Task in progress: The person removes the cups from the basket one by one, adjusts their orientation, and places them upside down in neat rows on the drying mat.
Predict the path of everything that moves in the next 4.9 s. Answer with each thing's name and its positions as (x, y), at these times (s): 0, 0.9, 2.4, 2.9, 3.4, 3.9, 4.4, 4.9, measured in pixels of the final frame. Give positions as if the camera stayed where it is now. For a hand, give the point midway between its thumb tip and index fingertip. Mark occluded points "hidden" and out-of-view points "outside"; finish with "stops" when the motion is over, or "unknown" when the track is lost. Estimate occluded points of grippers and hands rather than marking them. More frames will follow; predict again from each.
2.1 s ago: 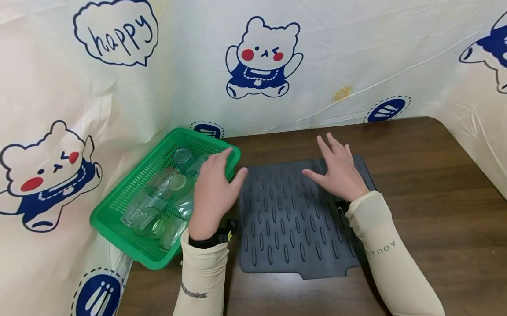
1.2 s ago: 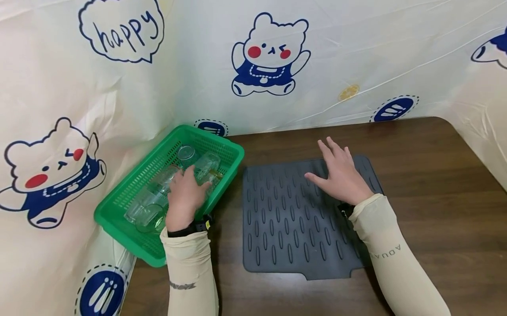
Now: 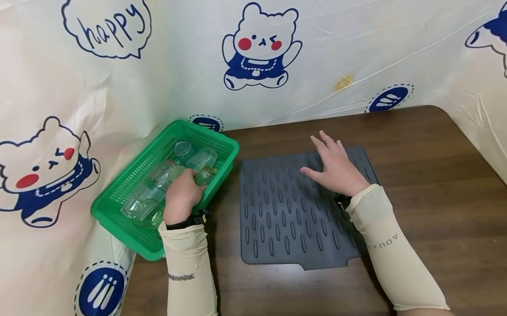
yellow-tinted glass cup: (204, 178) (204, 176) (248, 154) (260, 160) (259, 161) (262, 163) (265, 165) (266, 165)
left hand: (193, 179) (193, 177) (237, 156) (248, 161) (248, 162) (251, 163) (255, 167) unknown

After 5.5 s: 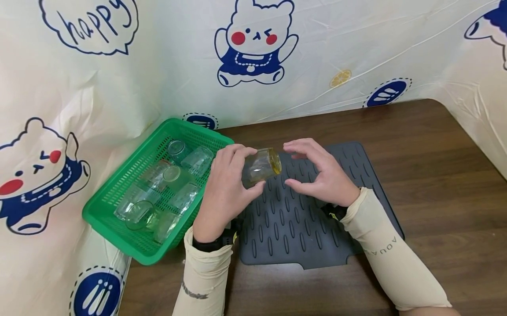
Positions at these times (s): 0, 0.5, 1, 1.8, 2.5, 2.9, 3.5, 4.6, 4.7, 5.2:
yellow-tinted glass cup: (262, 165) (264, 165) (267, 168) (268, 167) (264, 163) (264, 163) (265, 167) (261, 177) stops
left hand: (252, 167) (254, 168) (257, 169) (258, 168) (250, 157) (240, 153) (233, 152) stops
right hand: (279, 165) (276, 168) (274, 170) (273, 166) (271, 163) (271, 163) (266, 168) (261, 176) (261, 177) (260, 182)

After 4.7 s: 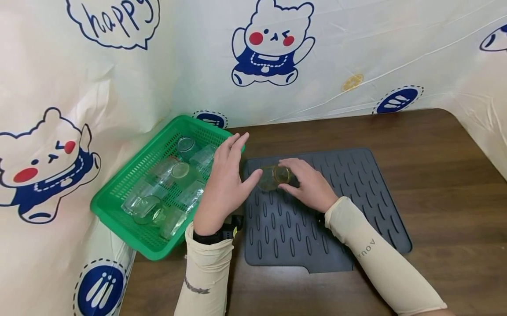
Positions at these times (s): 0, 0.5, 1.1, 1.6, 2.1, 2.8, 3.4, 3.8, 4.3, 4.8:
right hand: (272, 178) (270, 182) (267, 184) (274, 172) (284, 166) (279, 171) (283, 168) (285, 166) (288, 164) (289, 164)

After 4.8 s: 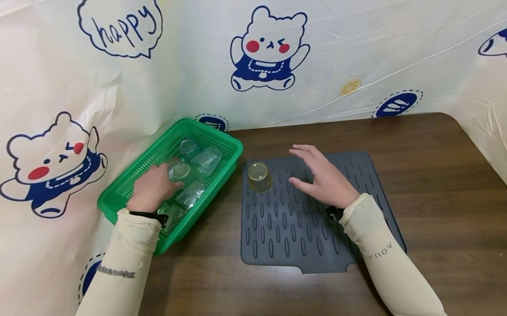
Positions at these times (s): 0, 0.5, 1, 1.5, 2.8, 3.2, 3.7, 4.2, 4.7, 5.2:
frosted pale green cup: (183, 175) (184, 174) (186, 173) (188, 176) (181, 158) (196, 140) (228, 144) (239, 149) (245, 151) (251, 153)
left hand: (170, 177) (176, 173) (179, 172) (180, 174) (168, 155) (180, 140) (213, 147) (223, 154) (230, 156) (236, 158)

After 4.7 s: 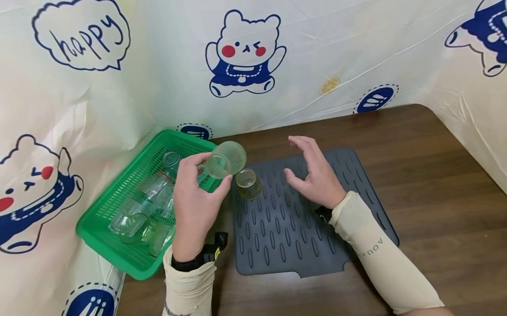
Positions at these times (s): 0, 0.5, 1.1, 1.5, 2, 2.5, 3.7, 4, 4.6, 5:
frosted pale green cup: (226, 160) (232, 161) (242, 163) (255, 166) (263, 171) (267, 173) (276, 171) (280, 171) (279, 177) (280, 180)
left hand: (212, 165) (219, 167) (231, 170) (244, 175) (254, 180) (257, 181) (245, 172) stops
right hand: (280, 154) (280, 155) (276, 160) (269, 166) (265, 172) (264, 175) (268, 171) (272, 171) (271, 177) (275, 179)

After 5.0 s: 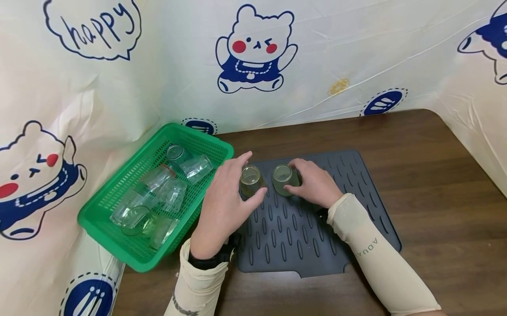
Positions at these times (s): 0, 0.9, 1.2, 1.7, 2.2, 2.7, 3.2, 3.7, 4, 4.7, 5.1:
left hand: (250, 171) (247, 168) (248, 168) (249, 169) (246, 168) (243, 168) (243, 168) (232, 164) (202, 160) (165, 185) (162, 197)
right hand: (280, 178) (282, 168) (279, 162) (278, 164) stops

